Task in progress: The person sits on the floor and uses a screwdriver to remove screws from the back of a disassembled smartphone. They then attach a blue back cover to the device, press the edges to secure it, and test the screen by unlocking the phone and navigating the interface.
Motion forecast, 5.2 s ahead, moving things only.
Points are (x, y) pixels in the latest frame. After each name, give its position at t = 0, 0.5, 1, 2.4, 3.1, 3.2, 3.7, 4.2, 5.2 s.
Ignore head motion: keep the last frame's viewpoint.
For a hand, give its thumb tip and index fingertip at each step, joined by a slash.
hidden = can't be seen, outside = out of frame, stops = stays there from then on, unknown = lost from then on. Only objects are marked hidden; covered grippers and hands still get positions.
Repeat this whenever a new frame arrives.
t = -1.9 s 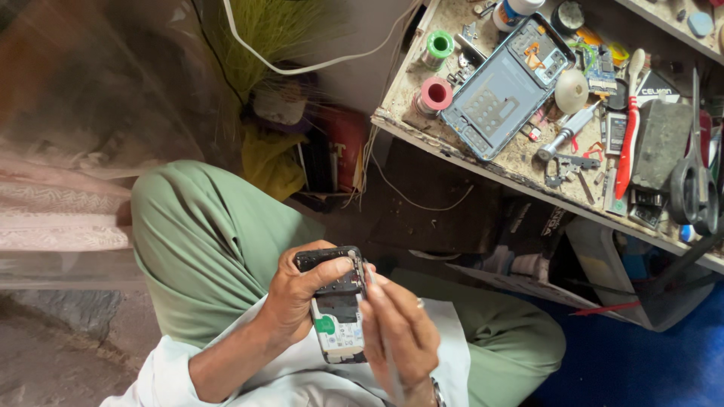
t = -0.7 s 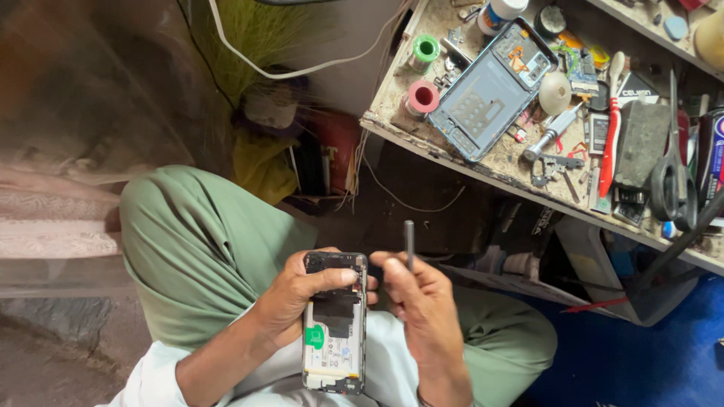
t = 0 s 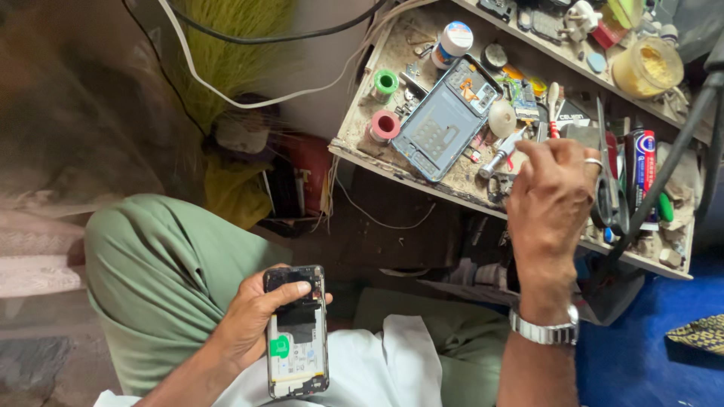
smartphone: (296, 331) (288, 329) (303, 306) (336, 317) (333, 320) (334, 320) (332, 319) (334, 316) (332, 300)
silver precision screwdriver: (502, 151) (535, 148) (490, 147) (394, 285) (394, 297) (393, 296) (390, 299) (400, 288) (386, 285)
slim metal tweezers: (542, 133) hidden hidden (539, 170) stops
left hand: (305, 286)/(304, 283) (290, 287)/(293, 274) (302, 270)/(285, 221) (338, 282)/(350, 276) (339, 287)/(346, 284) (339, 288)/(346, 285) (340, 288)/(346, 283) (340, 288)/(350, 277) (332, 300)/(347, 282)
right hand: (525, 166)/(521, 150) (520, 148)/(534, 135) (490, 148)/(502, 153) (411, 286)/(402, 286) (406, 306)/(404, 302) (404, 306)/(404, 302) (400, 309)/(400, 306) (406, 301)/(411, 297) (380, 306)/(410, 287)

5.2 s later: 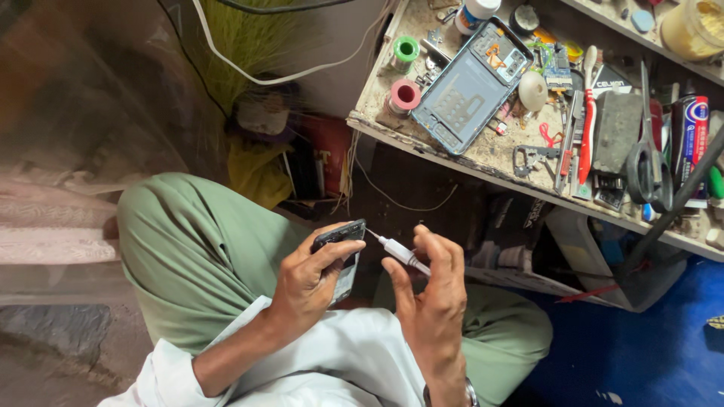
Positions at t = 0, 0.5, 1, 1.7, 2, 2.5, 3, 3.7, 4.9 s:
smartphone: (343, 260) (339, 258) (332, 259) (326, 265) (322, 279) (326, 281) (423, 274) (520, 310) (388, 282)
blue phone back cover: (472, 87) (472, 87) (472, 87) (472, 87) (472, 87) (472, 87) (472, 87) (499, 96) (347, 291)
silver precision screwdriver: (400, 252) (395, 255) (384, 250) (380, 252) (510, 209) (552, 139) (541, 141) stops
left hand: (343, 260)/(358, 242) (337, 262)/(354, 243) (331, 264)/(349, 247) (325, 269)/(342, 251) (324, 245)/(324, 203) (328, 245)/(313, 187) (421, 211)/(408, 133) (496, 85)/(472, 74) (357, 231)/(380, 205)
right hand: (390, 262)/(421, 243) (386, 263)/(402, 246) (382, 250)/(391, 239) (376, 253)/(384, 246) (503, 225)/(516, 223) (555, 143)/(569, 143) (436, 291)/(416, 271) (534, 331)/(515, 307) (405, 285)/(387, 275)

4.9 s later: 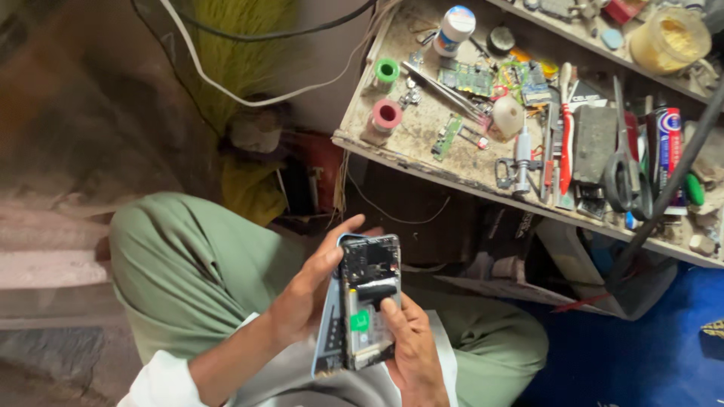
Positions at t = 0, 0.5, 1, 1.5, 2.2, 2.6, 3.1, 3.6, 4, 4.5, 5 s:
smartphone: (371, 301) (382, 292) (377, 288) (369, 278) (360, 297) (362, 291) (367, 297) (372, 303) (371, 318) (365, 322) (378, 314)
blue phone back cover: (333, 311) (330, 283) (336, 296) (349, 294) (364, 298) (367, 294) (371, 302) (375, 311) (374, 328) (369, 334) (381, 318)
left hand: (334, 251)/(360, 223) (320, 228)/(337, 202) (335, 241)/(347, 215) (361, 262)/(350, 221) (344, 259)/(356, 249) (351, 270)/(363, 260) (352, 284)/(368, 276) (350, 306)/(366, 291) (344, 321)/(361, 302) (345, 331)/(355, 304) (367, 327)/(377, 295)
right hand: (388, 303)/(370, 293) (385, 302)/(379, 287) (381, 295)/(373, 288) (363, 293)/(367, 288) (371, 299)/(361, 290) (397, 289)/(395, 276) (400, 299)/(401, 284) (389, 317)/(393, 295) (383, 335)/(397, 317) (379, 336)/(393, 317) (377, 323)/(391, 301)

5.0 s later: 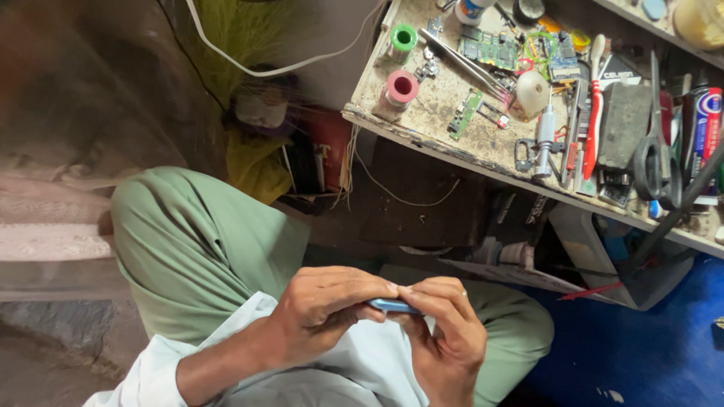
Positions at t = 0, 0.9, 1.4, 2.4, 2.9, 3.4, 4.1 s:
smartphone: (390, 305) (371, 277) (360, 288) (367, 287) (373, 285) (348, 281) (333, 283)
blue phone back cover: (390, 306) (371, 280) (360, 290) (365, 291) (373, 288) (348, 282) (333, 284)
left hand: (379, 319)/(392, 287) (332, 282)/(339, 249) (330, 302)/(329, 272) (342, 290)/(356, 272) (342, 294)/(354, 274) (312, 295)/(324, 265) (318, 295)/(320, 278)
right hand: (388, 314)/(404, 292) (410, 297)/(417, 282) (385, 300)/(396, 285) (385, 297)/(386, 277) (430, 279)/(415, 263) (357, 283)/(355, 273) (364, 290)/(371, 281)

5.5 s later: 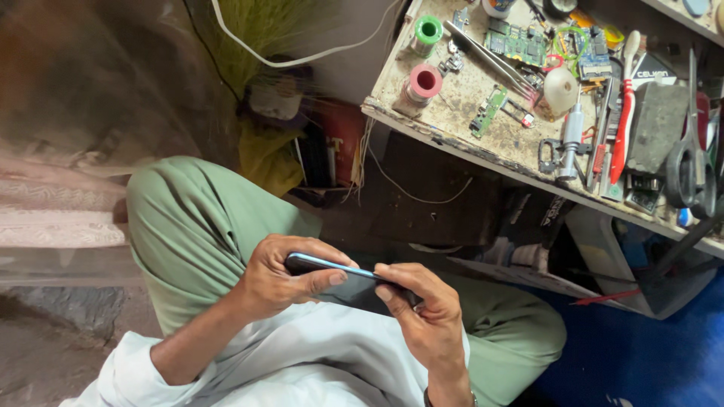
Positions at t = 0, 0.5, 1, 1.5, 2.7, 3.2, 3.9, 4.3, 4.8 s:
smartphone: (351, 283) (355, 282) (367, 273) (361, 269) (368, 264) (451, 303) (518, 317) (508, 306) (439, 272)
blue phone back cover: (348, 269) (355, 272) (367, 262) (367, 264) hidden hidden hidden hidden hidden
small SIM card tray: (519, 114) (519, 114) (519, 114) (519, 114) (519, 114) (519, 114) hidden hidden (427, 278)
left hand: (337, 280)/(344, 266) (334, 278)/(342, 262) (352, 271)/(358, 254) (356, 272)/(360, 244) (335, 204)/(372, 196) (468, 226)/(480, 194) (578, 128)/(564, 127) (523, 213)/(514, 211) (425, 279)/(428, 283)
right hand: (379, 292)/(382, 271) (383, 304)/(404, 256) (417, 289)/(420, 272) (386, 306)/(394, 276) (392, 279)/(397, 256) (464, 315)/(454, 293) (533, 334)/(522, 317) (518, 320)/(542, 289) (431, 288)/(430, 279)

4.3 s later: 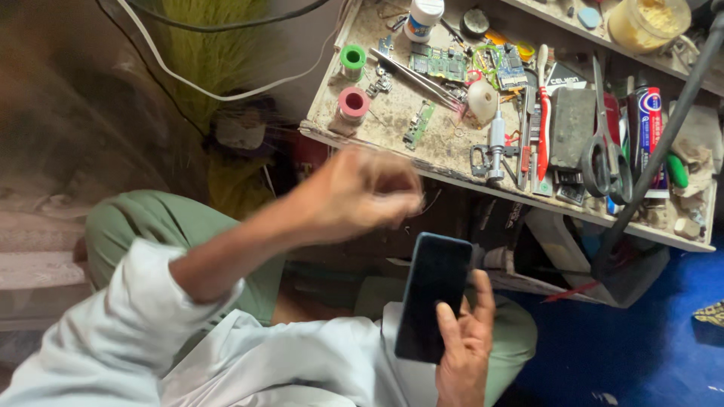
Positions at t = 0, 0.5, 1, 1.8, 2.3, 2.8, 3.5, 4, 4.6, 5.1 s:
smartphone: (433, 297) (364, 271) (364, 272) (364, 277) (360, 295) (355, 288) (337, 291) (302, 263) (268, 238) (248, 210)
small SIM card tray: hidden (363, 280) (363, 280) (339, 258) (352, 252) hidden hidden hidden hidden hidden
left hand: (409, 203)/(406, 202) (345, 278)/(351, 281) (345, 276)/(354, 280) (321, 256)/(329, 255) (330, 247)/(338, 247) (324, 242)/(334, 234) (312, 246)/(332, 224) (269, 224)/(306, 226) (229, 204)/(297, 215) (203, 183)/(271, 188)
right hand: (442, 310)/(463, 278) (357, 287)/(357, 279) (359, 287)/(356, 283) (368, 288)/(386, 257) (365, 298)/(376, 249) (352, 295)/(387, 254) (335, 295)/(350, 255) (317, 282)/(342, 255) (334, 269)/(344, 253) (284, 273)/(302, 249)

